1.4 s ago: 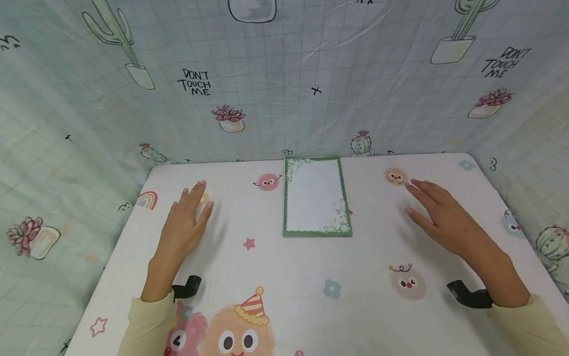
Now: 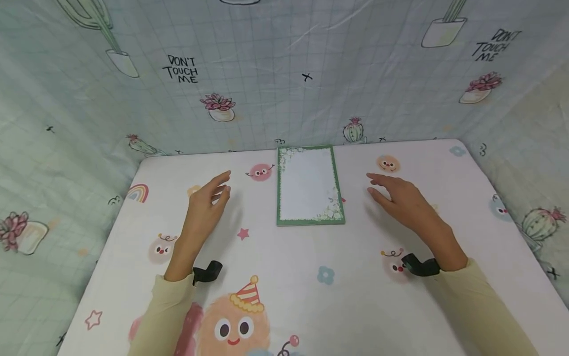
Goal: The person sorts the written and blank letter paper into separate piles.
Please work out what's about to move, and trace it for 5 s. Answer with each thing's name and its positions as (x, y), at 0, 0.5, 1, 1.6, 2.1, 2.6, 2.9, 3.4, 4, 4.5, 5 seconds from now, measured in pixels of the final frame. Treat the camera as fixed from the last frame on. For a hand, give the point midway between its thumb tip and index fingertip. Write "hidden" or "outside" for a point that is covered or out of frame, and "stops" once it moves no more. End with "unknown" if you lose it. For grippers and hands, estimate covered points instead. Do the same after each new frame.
left hand: (227, 180) (236, 181) (246, 181) (259, 183) (266, 181) (267, 173) (272, 176) (273, 177) (276, 179) (278, 175) (279, 174)
right hand: (368, 185) (358, 183) (355, 186) (350, 184) (347, 182) (343, 178) (341, 176) (337, 174) (335, 174) (333, 173) (332, 170)

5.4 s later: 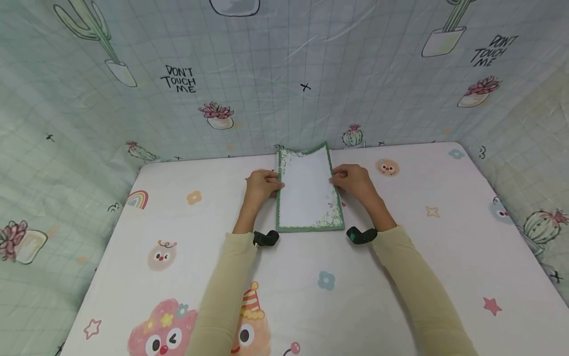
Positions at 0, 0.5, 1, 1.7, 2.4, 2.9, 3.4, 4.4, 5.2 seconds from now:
green-bordered letter paper: (308, 188) (307, 182) (308, 184) (310, 184) (313, 180) (320, 175) (325, 173) (335, 173) (346, 179)
left hand: (280, 180) (277, 179) (278, 176) (282, 178) (285, 175) (291, 171) (295, 169) (305, 172) (315, 175)
right hand: (331, 176) (332, 176) (331, 172) (331, 175) (337, 172) (344, 165) (350, 164) (361, 165) (371, 171)

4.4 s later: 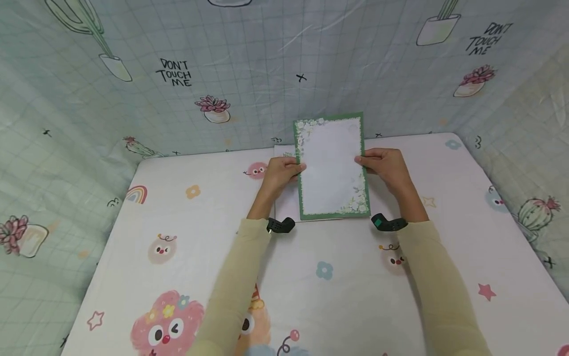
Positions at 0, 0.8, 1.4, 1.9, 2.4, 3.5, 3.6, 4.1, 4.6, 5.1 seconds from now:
green-bordered letter paper: (332, 166) (343, 172) (350, 173) (361, 174) (373, 173) (390, 172) (391, 172) (396, 172) (394, 177) (394, 181)
left hand: (302, 165) (312, 168) (319, 170) (329, 171) (341, 170) (357, 170) (358, 169) (365, 167) (363, 172) (362, 174)
right hand: (357, 158) (368, 163) (376, 163) (387, 163) (400, 162) (416, 164) (417, 163) (419, 164) (417, 169) (417, 171)

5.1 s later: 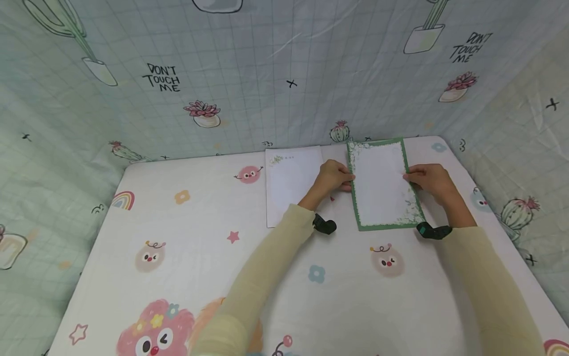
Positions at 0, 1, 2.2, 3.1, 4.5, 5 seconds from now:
left hand: (352, 177) (349, 177) (342, 170) (276, 169) (260, 181) (260, 182)
right hand: (405, 174) (406, 175) (408, 174) (388, 171) (349, 172) (333, 177)

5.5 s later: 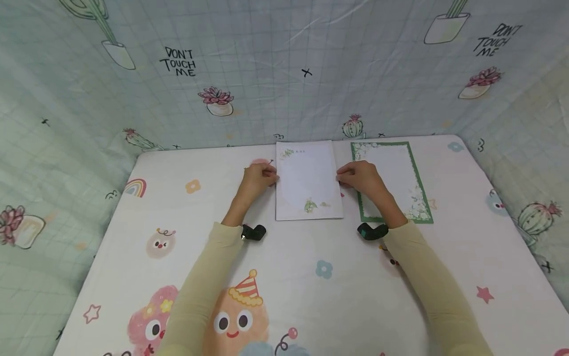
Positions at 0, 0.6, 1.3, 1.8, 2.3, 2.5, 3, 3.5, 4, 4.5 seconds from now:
white floral letter paper with writing: (308, 179) (308, 177) (302, 175) (301, 168) stops
left hand: (275, 175) (280, 171) (274, 163) stops
right hand: (337, 176) (333, 171) (330, 162) (328, 165) (326, 165) stops

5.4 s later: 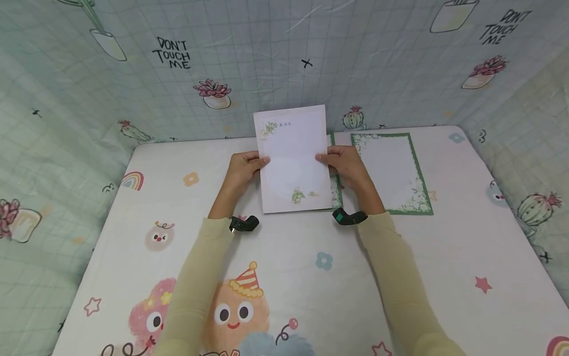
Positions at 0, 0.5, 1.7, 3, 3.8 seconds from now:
white floral letter paper with writing: (293, 160) (290, 161) (278, 161) (264, 162) (256, 167)
left hand: (267, 157) (263, 159) (252, 159) (238, 160) (228, 165)
right hand: (320, 160) (315, 160) (301, 158) (287, 158) (282, 161)

